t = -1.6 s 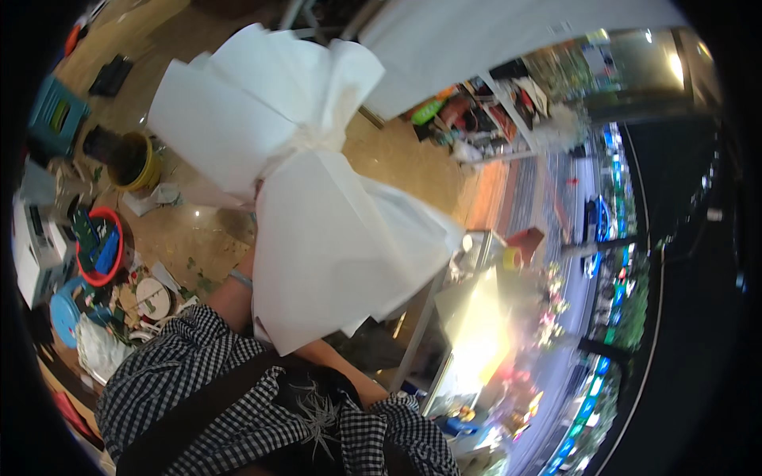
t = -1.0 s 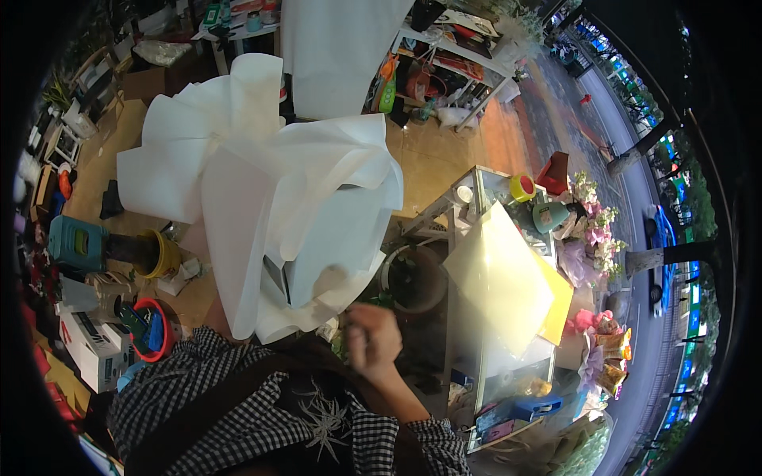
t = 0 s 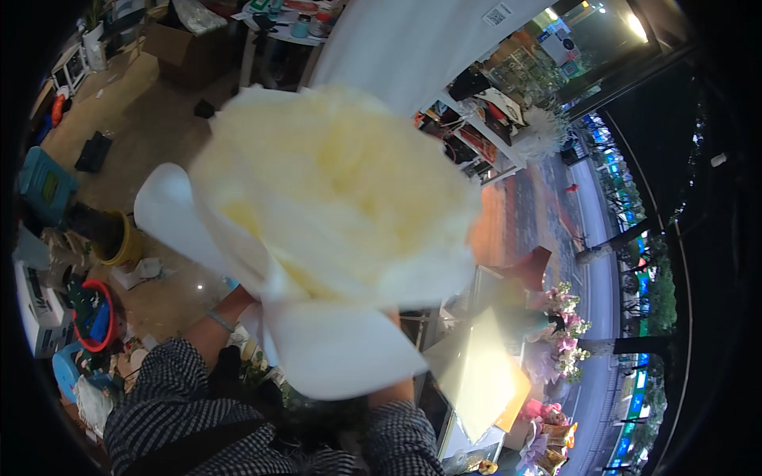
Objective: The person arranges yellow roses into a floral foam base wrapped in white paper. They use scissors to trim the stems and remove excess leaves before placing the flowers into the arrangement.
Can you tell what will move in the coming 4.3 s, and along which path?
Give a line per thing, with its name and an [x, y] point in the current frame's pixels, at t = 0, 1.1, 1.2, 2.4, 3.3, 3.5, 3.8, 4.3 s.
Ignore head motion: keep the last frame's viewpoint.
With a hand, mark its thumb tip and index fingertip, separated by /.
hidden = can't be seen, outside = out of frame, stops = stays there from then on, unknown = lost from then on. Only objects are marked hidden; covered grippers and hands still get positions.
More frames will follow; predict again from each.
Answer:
white and cream paper bouquet wrap with foam base: [327, 226] [301, 259] [301, 263] [291, 258] [289, 258] [294, 258] [298, 260] [305, 263]
left hand: [264, 255]/[272, 253] [307, 252]/[314, 248] [306, 257]/[311, 252] [298, 212]/[306, 202] [305, 244]/[321, 232] [311, 201]/[314, 182] [283, 278]/[310, 242] [266, 258]/[281, 249]
right hand: [382, 267]/[370, 260] [368, 241]/[362, 240] [341, 245]/[337, 246] [248, 322]/[244, 289] [322, 265]/[340, 242] [342, 292]/[370, 284] [332, 275]/[335, 260] [411, 361]/[406, 363]

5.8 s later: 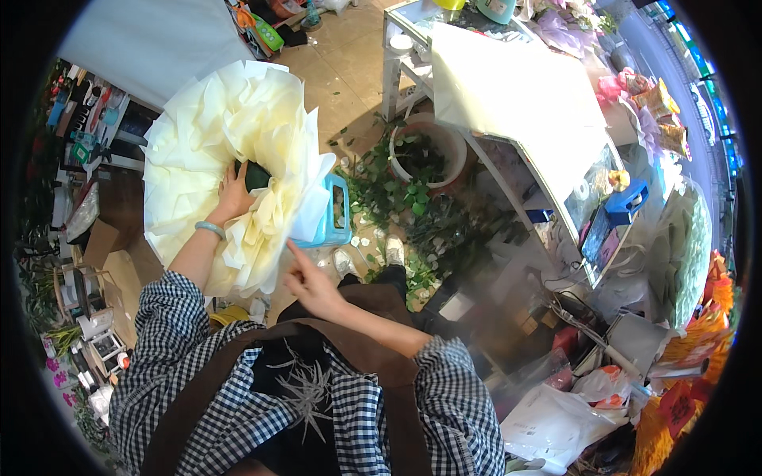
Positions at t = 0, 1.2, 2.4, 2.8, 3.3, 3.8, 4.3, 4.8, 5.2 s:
white and cream paper bouquet wrap with foam base: [238, 178] [220, 189] [205, 193] [202, 193] [197, 202] [217, 190] stops
partly eaten apple: [618, 180] [618, 180] [618, 180] [618, 180] [617, 178] [652, 177] [723, 268] [710, 281] [702, 296]
black smartphone: [594, 236] [594, 236] [591, 195] [600, 203] [596, 209] stops
left hand: [262, 193]/[244, 160] [236, 200]/[212, 179] [221, 208]/[193, 200] [223, 209]/[189, 200] [213, 215]/[218, 216] [523, 192]/[526, 170] [585, 264]/[597, 258] [588, 253]/[602, 248] [595, 248]/[602, 244]
right hand: [291, 278]/[294, 241] [556, 249]/[565, 244] [567, 206]/[594, 209] [581, 208]/[603, 216] [605, 181]/[626, 170] [648, 186]/[644, 172] [728, 293]/[713, 254] [721, 296]/[713, 255] [712, 308]/[713, 250]

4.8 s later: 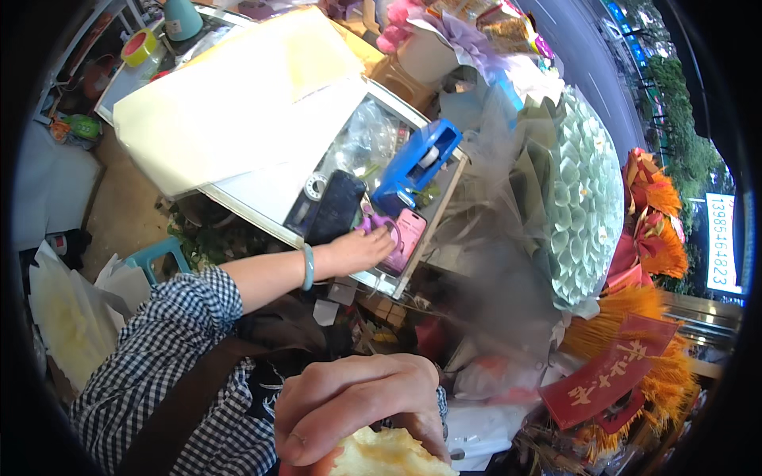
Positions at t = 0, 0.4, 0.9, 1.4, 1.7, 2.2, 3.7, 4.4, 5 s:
purple-handled scissors: [376, 224] [380, 222] [405, 254] [381, 265] [352, 278] [337, 284] [182, 291] [125, 248] hidden
partly eaten apple: [381, 456] [374, 459] [320, 458] [173, 138] [336, 123] [328, 124] hidden hidden hidden
left hand: [370, 256]/[393, 242] [377, 247]/[391, 238] [395, 291]/[406, 283] [372, 314]/[386, 304] [347, 322]/[362, 313] [334, 326]/[347, 318] [152, 384]/[124, 376] [139, 398]/[128, 397] [132, 394]/[119, 390]
right hand: outside/[297, 442] outside/[286, 435] outside/[198, 421] [325, 204]/[335, 105] [339, 142]/[368, 108] [418, 225]/[433, 214] [162, 287]/[168, 291] [117, 268]/[114, 257] [103, 357]/[99, 350]

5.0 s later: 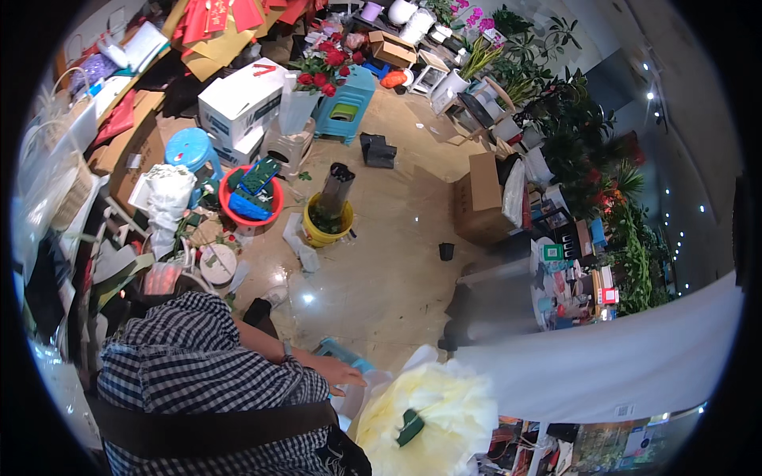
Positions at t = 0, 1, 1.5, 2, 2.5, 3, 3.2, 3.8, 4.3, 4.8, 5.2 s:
purple-handled scissors: hidden hidden hidden hidden [436, 114] [363, 68] [344, 68] [337, 73] [348, 60] [370, 50] [374, 48]
bundle of yellow roses in black wrap: hidden [335, 57] [335, 57] [335, 57] [335, 57] [335, 57] [335, 57] [330, 67] [340, 54] [360, 44] [361, 43]
left hand: [341, 393]/[366, 383] [300, 230]/[290, 226] [387, 188]/[375, 186] [395, 150]/[384, 152] [375, 132]/[366, 140] [406, 136]/[402, 145] [421, 130]/[418, 137] [431, 116]/[431, 122] [429, 113]/[428, 120] [388, 83]/[386, 87] [321, 73]/[324, 77]
right hand: [392, 393]/[399, 391] [462, 209]/[463, 209] [485, 195]/[484, 196] [457, 172]/[456, 175] [433, 115]/[433, 116] [358, 68]/[359, 67] [340, 69]/[341, 67] [337, 74]/[336, 72] [346, 62]/[347, 59] [368, 52]/[363, 49] [372, 49]/[367, 47]

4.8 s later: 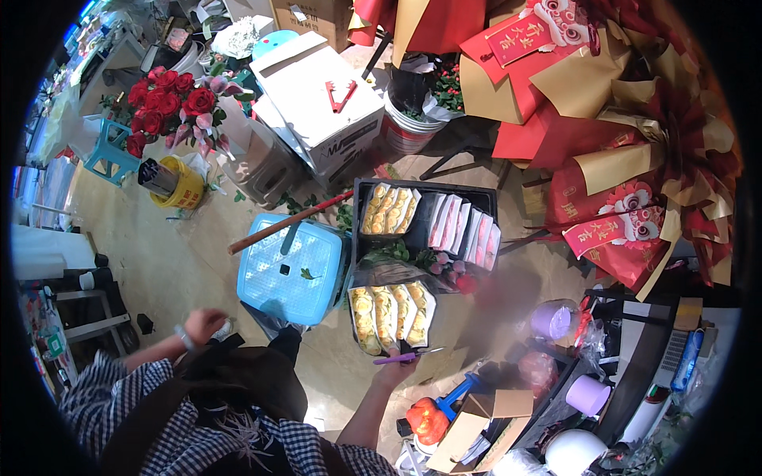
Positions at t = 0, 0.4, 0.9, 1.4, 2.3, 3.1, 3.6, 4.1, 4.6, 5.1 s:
purple-handled scissors: [402, 357] [400, 368] [406, 388] [424, 405] [401, 340] [383, 313] [367, 338] [350, 333] [342, 354] [195, 268]
bundle of yellow roses in black wrap: [389, 211] [388, 210] [387, 213] [384, 213] [321, 181] [286, 164] [250, 168] [175, 218] [136, 239] [80, 249]
bundle of yellow roses in black wrap: [391, 315] [389, 316] [392, 326] [403, 345] [402, 295] [354, 259] [354, 259] [354, 259] [354, 259] hidden
left hand: [224, 324]/[225, 319] [367, 233]/[365, 242] [372, 237]/[372, 235] [362, 241]/[364, 238] [289, 224]/[302, 220] [257, 208]/[271, 206] [234, 219]/[247, 212] [158, 241]/[170, 210] [128, 254]/[137, 229] [85, 270]/[88, 255]
right hand: [392, 348]/[415, 341] [390, 358]/[414, 353] [397, 377]/[415, 372] [418, 392]/[441, 385] [396, 332]/[409, 324] [377, 301]/[381, 301] [367, 325]/[364, 324] [349, 317]/[352, 315] [326, 354]/[336, 353] [190, 279]/[195, 268]

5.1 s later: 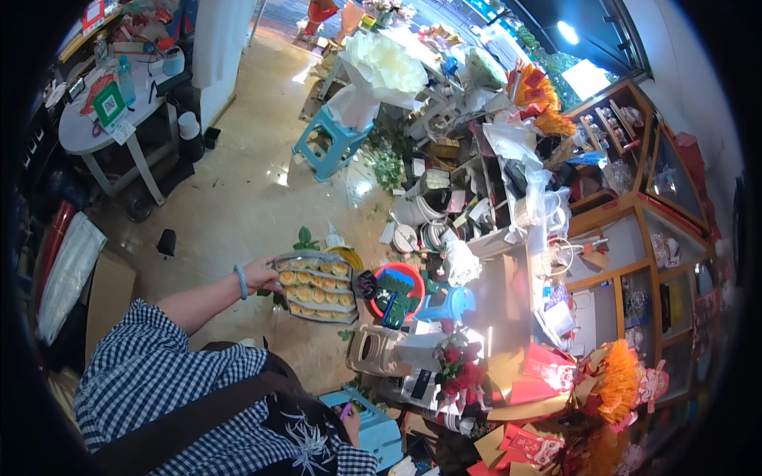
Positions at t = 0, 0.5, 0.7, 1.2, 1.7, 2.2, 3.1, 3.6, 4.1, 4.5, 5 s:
purple-handled scissors: [346, 409] [345, 333] [370, 283] [411, 225] [446, 182] [450, 133] [427, 60] [414, 51] [421, 48] [434, 54] [428, 53]
bundle of yellow roses in black wrap: [317, 288] [354, 204] [378, 190] [429, 159] [450, 127] [435, 84] [405, 70] [408, 61] [422, 47] stops
pale yellow wrapping paper sheets: hidden hidden [399, 44] [399, 44] [399, 44] [399, 44] [399, 44] [427, 32] [459, 22] stops
left hand: [279, 278]/[288, 262] [322, 205]/[321, 192] [352, 183]/[350, 176] [409, 149]/[406, 145] [438, 120]/[426, 118] [425, 79]/[419, 80] [400, 66]/[390, 66] [407, 58]/[395, 57] [420, 43]/[413, 42] [421, 33]/[415, 34] [431, 32]/[425, 34]
right hand: [335, 408]/[342, 404] [336, 327]/[340, 325] [366, 272]/[372, 270] [413, 215]/[411, 217] [447, 176]/[445, 178] [448, 128]/[450, 131] [426, 63]/[425, 60] [414, 54]/[413, 52] [421, 49]/[420, 47] [432, 50]/[429, 51] [425, 53]/[427, 52]

